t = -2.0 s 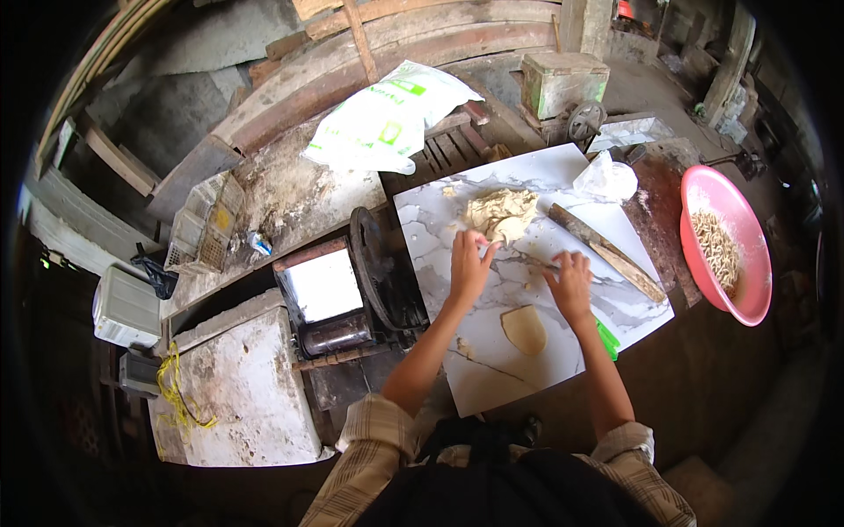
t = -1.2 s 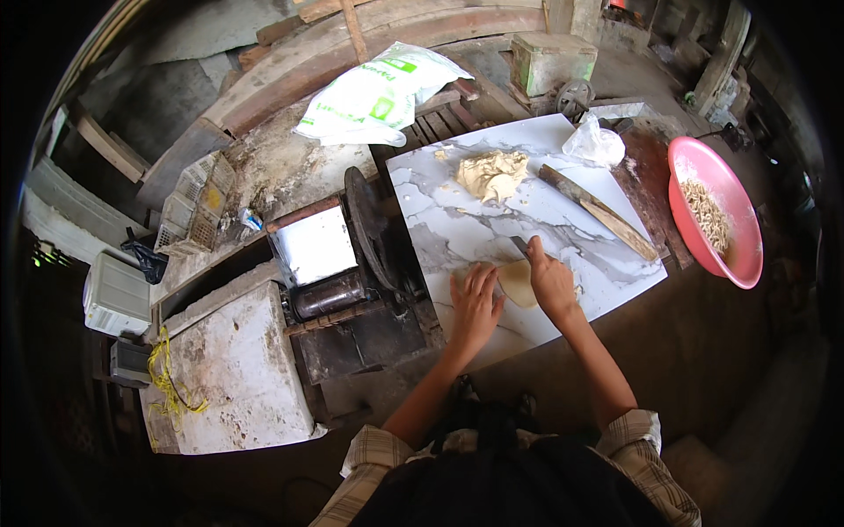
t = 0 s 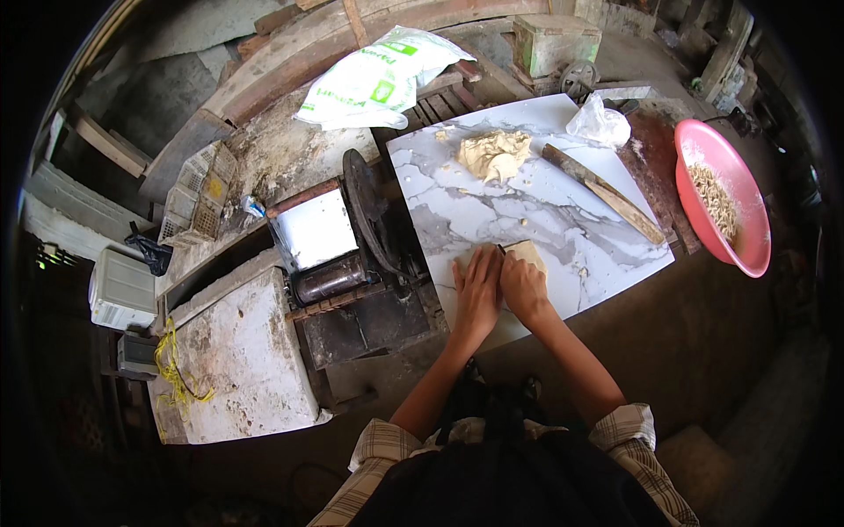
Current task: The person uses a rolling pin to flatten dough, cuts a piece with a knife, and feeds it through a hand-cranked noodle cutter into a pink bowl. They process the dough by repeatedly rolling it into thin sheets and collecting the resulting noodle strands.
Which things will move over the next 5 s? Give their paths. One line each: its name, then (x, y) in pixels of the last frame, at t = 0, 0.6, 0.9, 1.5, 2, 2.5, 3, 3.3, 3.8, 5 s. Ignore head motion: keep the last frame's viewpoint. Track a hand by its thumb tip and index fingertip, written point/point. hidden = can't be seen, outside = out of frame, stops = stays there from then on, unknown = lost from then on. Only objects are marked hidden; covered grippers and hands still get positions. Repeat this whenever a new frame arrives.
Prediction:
green-handled knife: (508, 260) (520, 294) (539, 305) (593, 228) (580, 219) (565, 211) (562, 242) (554, 253) (548, 261) (570, 214)
thin dough strip: hidden hidden hidden (509, 244) (493, 160) hidden hidden hidden hidden hidden
left hand: (497, 284)/(499, 253) (497, 282)/(497, 254) (503, 277)/(496, 257) (510, 236)/(508, 229) (490, 164)/(474, 157) (538, 236)/(507, 212) (559, 301)/(524, 279) (555, 305)/(520, 287) (553, 305)/(519, 287) (517, 292)/(508, 284)
right hand: (507, 268)/(511, 266) (520, 304)/(525, 300) (542, 316)/(547, 303) (553, 215)/(548, 200) (497, 168)/(507, 157) (560, 229)/(564, 206) (567, 247)/(540, 231) (557, 257)/(523, 260) (552, 264)/(517, 267) (563, 223)/(550, 204)

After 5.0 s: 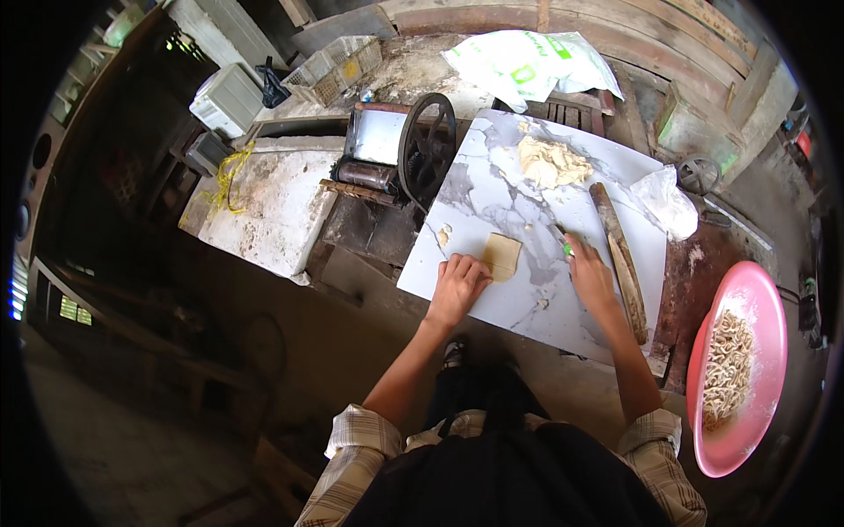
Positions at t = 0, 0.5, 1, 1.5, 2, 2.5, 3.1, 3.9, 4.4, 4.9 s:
green-handled knife: (568, 248) (567, 265) stops
flat dough sheet: (500, 257) (500, 257) (500, 257) (500, 257) (497, 244) (494, 251) (498, 254) (579, 295) (726, 469) (773, 435)
thin dough strip: (488, 278) (499, 265) (548, 170) hidden hidden hidden hidden hidden hidden hidden
left hand: (485, 281)/(481, 267) (494, 261)/(493, 252) (543, 168)/(530, 154) (509, 229)/(513, 199) (494, 259)/(503, 221) (494, 253)/(505, 229) (500, 252)/(502, 241) (575, 276)/(589, 270) (721, 453)/(733, 447) (769, 421)/(777, 422)
right hand: (569, 260)/(569, 236) (505, 271)/(511, 262) (548, 178)/(569, 175) (513, 239)/(530, 216) (508, 256)/(513, 244) (514, 259)/(515, 243) (510, 265)/(512, 248) (599, 290)/(598, 281) (719, 470)/(740, 448) (765, 433)/(784, 414)

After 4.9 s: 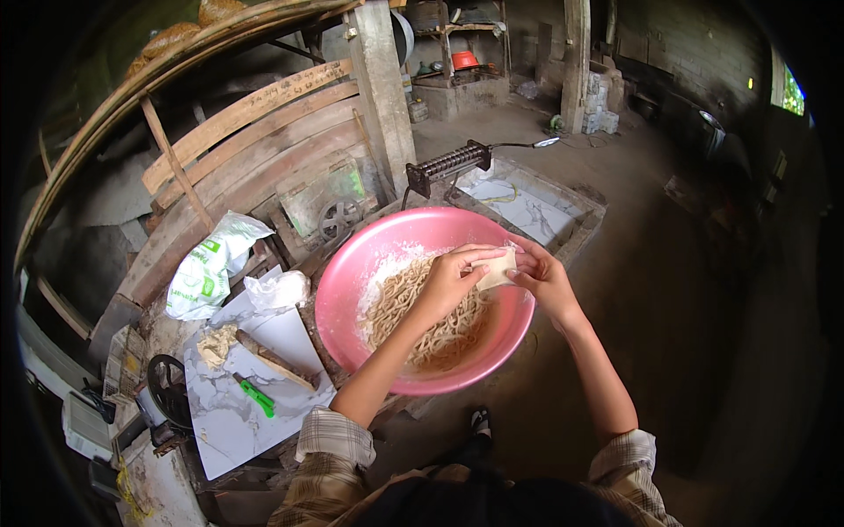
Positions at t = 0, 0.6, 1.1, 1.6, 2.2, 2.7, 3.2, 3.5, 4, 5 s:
flat dough sheet: (494, 269) (443, 152) (432, 163) (427, 166) (405, 194) (408, 188) (429, 177) (416, 201) hidden hidden
noodle cutter crank handle: (545, 142) (545, 142) (543, 153) (526, 116) (480, 149) (530, 187) (525, 114) (486, 115) (505, 191) (545, 143)
bunch of fresh noodle strands: hidden hidden hidden hidden hidden hidden (437, 202) (435, 206) (431, 211) (423, 241)
left hand: (488, 269)/(501, 253) (436, 151)/(447, 141) (426, 161)/(435, 150) (424, 161)/(427, 154) (451, 194)/(450, 192) (408, 216)/(417, 200) (417, 199)/(417, 185) (412, 198)/(412, 189) (412, 203)/(413, 193) (404, 221)/(416, 223)
right hand: (508, 273)/(510, 235) (529, 150)/(526, 137) (529, 145)/(536, 155) (510, 105)/(514, 117) (462, 142)/(469, 155) (515, 184)/(523, 198) (507, 104)/(514, 115) (467, 105)/(474, 119) (493, 187)/(500, 196) (470, 230)/(455, 254)

